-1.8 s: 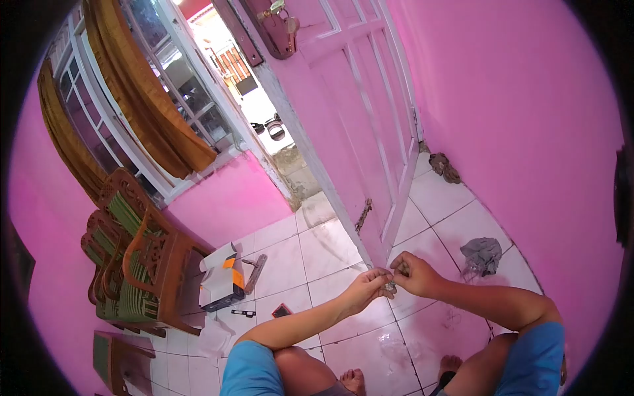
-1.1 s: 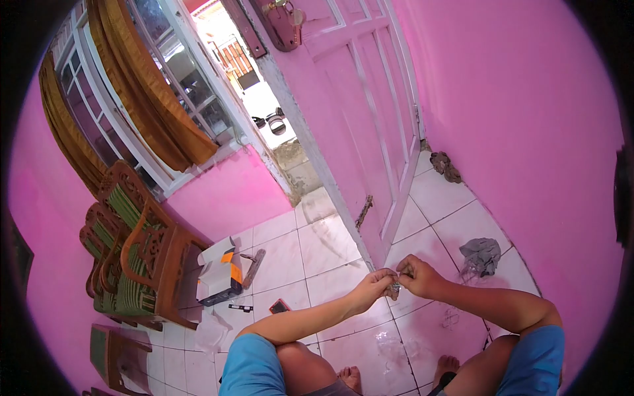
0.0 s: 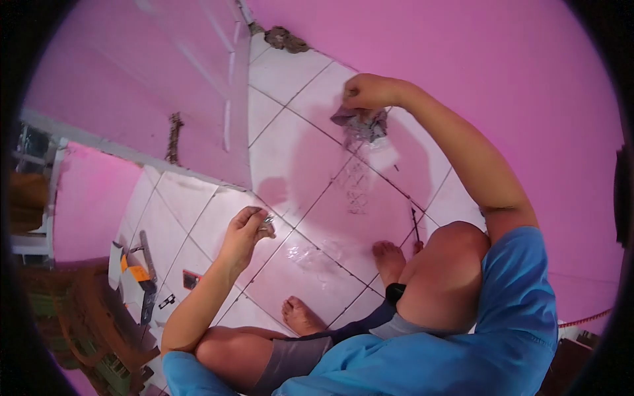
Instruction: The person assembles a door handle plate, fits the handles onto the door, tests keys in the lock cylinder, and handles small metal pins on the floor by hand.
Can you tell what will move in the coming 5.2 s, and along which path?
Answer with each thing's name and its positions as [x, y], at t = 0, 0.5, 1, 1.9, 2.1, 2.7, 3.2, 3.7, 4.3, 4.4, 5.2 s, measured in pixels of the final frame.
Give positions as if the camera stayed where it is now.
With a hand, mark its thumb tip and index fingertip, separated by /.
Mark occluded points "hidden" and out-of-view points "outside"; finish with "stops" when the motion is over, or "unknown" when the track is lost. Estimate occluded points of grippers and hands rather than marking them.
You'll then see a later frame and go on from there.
small clear bag of screws: [266, 224] [276, 215] [289, 183] [251, 82] hidden hidden hidden hidden hidden hidden hidden
short dark metal pin: [396, 167] [394, 154] [397, 148] hidden hidden hidden hidden hidden hidden hidden hidden
left hand: [263, 213]/[266, 212] [273, 211]/[275, 212] [290, 180]/[288, 181] [84, 127]/[75, 129] unknown
right hand: [346, 104]/[351, 109] [395, 162]/[397, 154] [396, 151]/[399, 152] [354, 32]/[350, 36] outside unknown

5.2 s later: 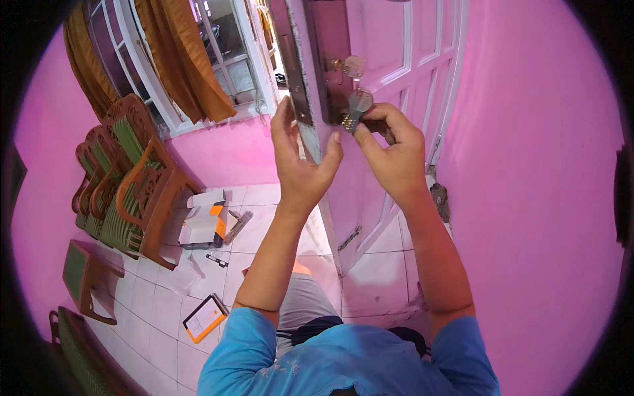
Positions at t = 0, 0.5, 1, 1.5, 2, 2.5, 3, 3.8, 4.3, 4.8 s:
pink panelled door: [388, 89] [396, 85] [402, 65] [404, 57] [404, 53] [394, 44] stops

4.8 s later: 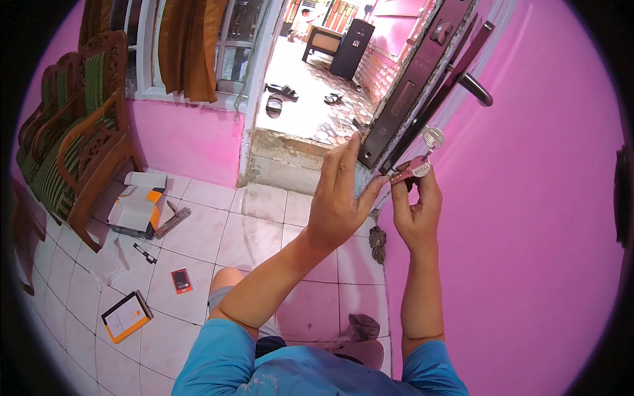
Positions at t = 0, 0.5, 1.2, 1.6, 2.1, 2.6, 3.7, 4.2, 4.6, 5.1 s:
small clear bag of screws: hidden hidden hidden hidden hidden hidden [311, 324] [311, 324] [311, 326] [289, 330]
pink panelled door: [441, 114] [442, 114] [444, 116] [443, 113] [439, 111] [438, 110] [307, 215] [299, 235] [294, 256] [294, 256]
left hand: [380, 179]/[356, 133] [379, 179]/[355, 133] [380, 180]/[354, 131] [380, 180]/[353, 131] [379, 180]/[354, 132] [380, 180]/[353, 132] [407, 219]/[367, 160] [360, 266]/[351, 233] [328, 300]/[332, 287] [287, 326]/[285, 323]
right hand: [397, 178]/[401, 170] [397, 178]/[400, 175] [396, 180]/[402, 171] [398, 181]/[406, 171] [396, 181]/[403, 169] [396, 181]/[401, 170] [327, 337]/[329, 336] [329, 325]/[332, 323] [314, 329]/[319, 324] [293, 332]/[296, 331]

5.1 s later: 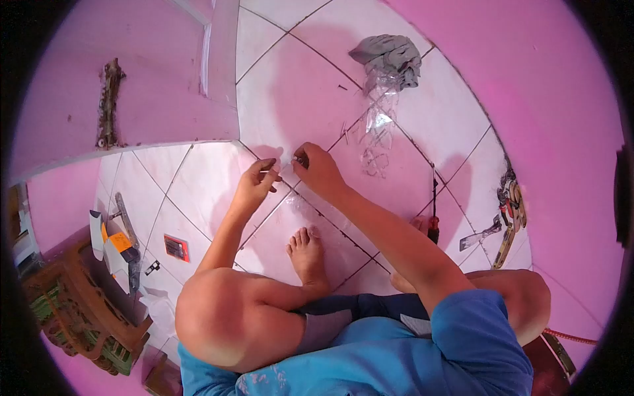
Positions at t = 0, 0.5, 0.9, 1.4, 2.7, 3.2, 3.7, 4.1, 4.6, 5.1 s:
small clear bag of screws: [291, 160] [284, 171] [285, 164] [286, 160] [290, 155] hidden hidden hidden hidden hidden
long silver screw: [345, 131] [345, 131] [345, 131] [341, 131] [346, 117] [285, 119] [260, 134] [258, 132] [253, 138] [250, 137]
left hand: [277, 167]/[276, 160] [280, 161]/[283, 167] [277, 158]/[284, 161] [280, 160]/[287, 160] [289, 157]/[285, 154] [279, 139]/[278, 124] [253, 134]/[257, 129] [252, 137]/[255, 128] [253, 142]/[251, 132] [246, 141]/[245, 133]
right hand: [296, 162]/[299, 155] [344, 131]/[348, 126] [349, 137]/[357, 127] [333, 137]/[348, 121] [342, 119]/[349, 117] [300, 127]/[307, 121] [280, 142]/[277, 124] [276, 137]/[279, 118] [274, 140]/[274, 122] [278, 135]/[272, 123]

